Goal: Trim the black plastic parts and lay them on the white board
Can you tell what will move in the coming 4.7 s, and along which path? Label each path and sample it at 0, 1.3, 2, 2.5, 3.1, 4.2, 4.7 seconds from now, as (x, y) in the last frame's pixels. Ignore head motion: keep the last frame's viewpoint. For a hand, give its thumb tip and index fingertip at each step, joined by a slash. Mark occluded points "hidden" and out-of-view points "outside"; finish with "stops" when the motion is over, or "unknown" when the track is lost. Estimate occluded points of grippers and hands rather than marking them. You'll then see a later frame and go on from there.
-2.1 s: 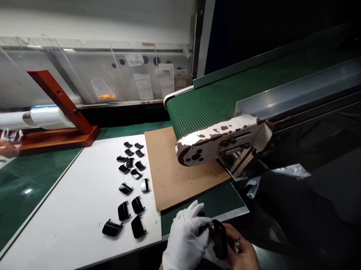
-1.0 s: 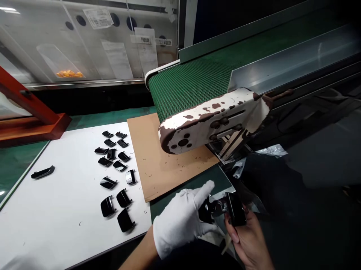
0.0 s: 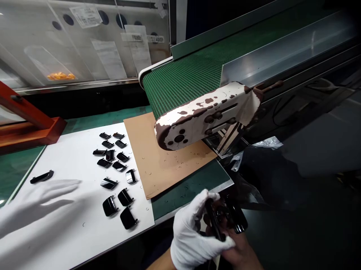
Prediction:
glossy black plastic part: (213, 221) (192, 198) (166, 177) stops
glossy black plastic part: (236, 215) (296, 225) (245, 219) (215, 215) (210, 213) (236, 236) (234, 227)
trimming knife with pale handle: hidden (257, 251) (236, 244) (234, 245) (245, 226) (249, 223) (254, 208)
black plastic sprue runner: (222, 212) (269, 223) (238, 213) (231, 211) (221, 208) hidden hidden
left hand: (233, 237)/(206, 191) (203, 207)/(200, 180) (205, 223)/(193, 176) (232, 244)/(223, 185) (216, 224)/(216, 191) (241, 251)/(245, 216) (219, 234)/(224, 218)
right hand: (222, 216)/(215, 214) (269, 222)/(271, 226) (233, 211)/(228, 210) (225, 208)/(219, 209) (224, 207)/(218, 206) (239, 223)/(236, 232) (231, 224)/(237, 238)

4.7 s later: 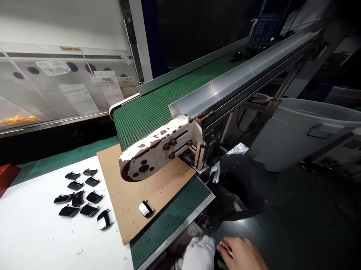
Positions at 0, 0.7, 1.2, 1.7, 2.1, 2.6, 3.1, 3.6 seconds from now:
glossy black plastic part: (212, 251) (200, 235) (207, 245) (210, 248) (210, 249) (209, 244) (211, 248) (210, 245)
trimming knife with pale handle: (231, 222) (234, 202) (226, 214) (216, 233) (237, 237) (239, 237) stops
left hand: (212, 265)/(214, 242) (223, 254)/(204, 205) outside/(207, 211) outside/(208, 213) outside/(210, 215) (229, 264)/(212, 217) outside/(211, 213) (233, 269)/(212, 213)
right hand: (218, 247)/(226, 262) (233, 197)/(229, 205) outside/(216, 246) outside/(211, 239) outside/(211, 238) outside/(218, 246) outside/(214, 238) outside/(216, 238)

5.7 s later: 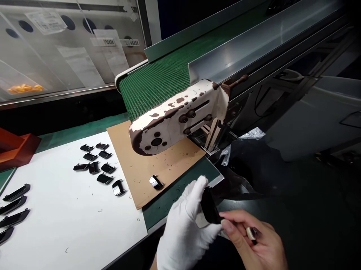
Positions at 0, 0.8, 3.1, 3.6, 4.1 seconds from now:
glossy black plastic part: (156, 182) (156, 182) (163, 196) (170, 205) (175, 213)
glossy black plastic part: (210, 206) (210, 204) (100, 212) stops
trimming knife with pale handle: (251, 234) (241, 230) (197, 204) (204, 216) (204, 205)
left hand: (227, 225)/(206, 180) (215, 230)/(186, 176) (175, 205)/(154, 175) (191, 220)/(166, 181) (199, 232)/(172, 182)
right hand: (224, 221)/(219, 223) (225, 214)/(223, 225) (187, 205)/(187, 203) (190, 217)/(187, 219) (205, 203)/(199, 214)

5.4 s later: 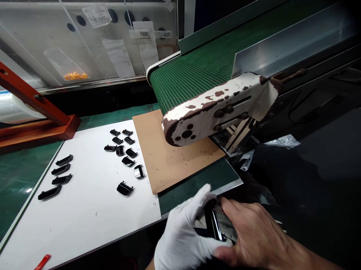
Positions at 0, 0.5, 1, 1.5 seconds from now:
glossy black plastic part: (213, 222) (214, 219) (213, 216) (212, 213)
trimming knife with pale handle: (245, 214) (250, 217) (247, 225) (240, 232)
left hand: (234, 249)/(211, 187) (235, 244)/(210, 185) (235, 242)/(208, 185) (234, 249)/(203, 180)
right hand: (215, 258)/(218, 214) (217, 255)/(223, 219) (217, 247)/(227, 230) (217, 246)/(227, 238)

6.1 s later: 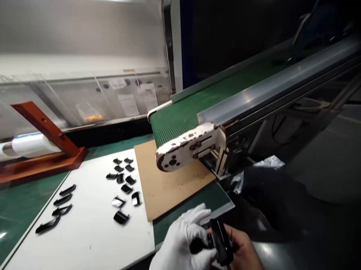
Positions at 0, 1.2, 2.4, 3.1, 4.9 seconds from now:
glossy black plastic part: (197, 245) (203, 223) (208, 230) (204, 240) (165, 195)
glossy black plastic part: (222, 241) (232, 226) (225, 221) hidden (210, 228)
trimming knife with pale handle: hidden (241, 233) hidden (225, 244) (228, 241)
black plastic sprue runner: (209, 238) (218, 224) (215, 223) hidden (220, 222)
left hand: (216, 252)/(209, 244) (217, 254)/(205, 193) (222, 244)/(203, 205) outside/(224, 255) (219, 243)/(208, 202)
right hand: (216, 247)/(206, 244) (222, 237)/(226, 233) (214, 221)/(210, 228) (208, 244)/(217, 252) (225, 215)/(219, 222)

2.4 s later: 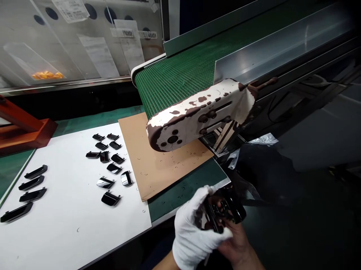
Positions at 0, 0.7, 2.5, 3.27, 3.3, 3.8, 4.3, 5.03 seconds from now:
glossy black plastic part: (213, 215) (204, 219) (158, 175) stops
glossy black plastic part: (235, 206) hidden (212, 208) (216, 236) (216, 236) (212, 219) (204, 206) (219, 231)
trimming knife with pale handle: hidden (228, 222) (232, 221) (227, 221) (228, 221) (221, 220) (259, 182) hidden
left hand: (230, 230)/(207, 189) (228, 251)/(224, 232) (219, 221)/(211, 184) (229, 252)/(220, 214) (231, 254)/(222, 216) (209, 221)/(217, 210) (220, 222)/(203, 182) (241, 258)/(218, 194)
right hand: (223, 208)/(215, 212) (210, 224)/(218, 229) (231, 197)/(220, 201) (218, 214)/(214, 219) (219, 214)/(214, 219) (216, 220)/(212, 216) (268, 172)/(255, 174) outside/(220, 225)

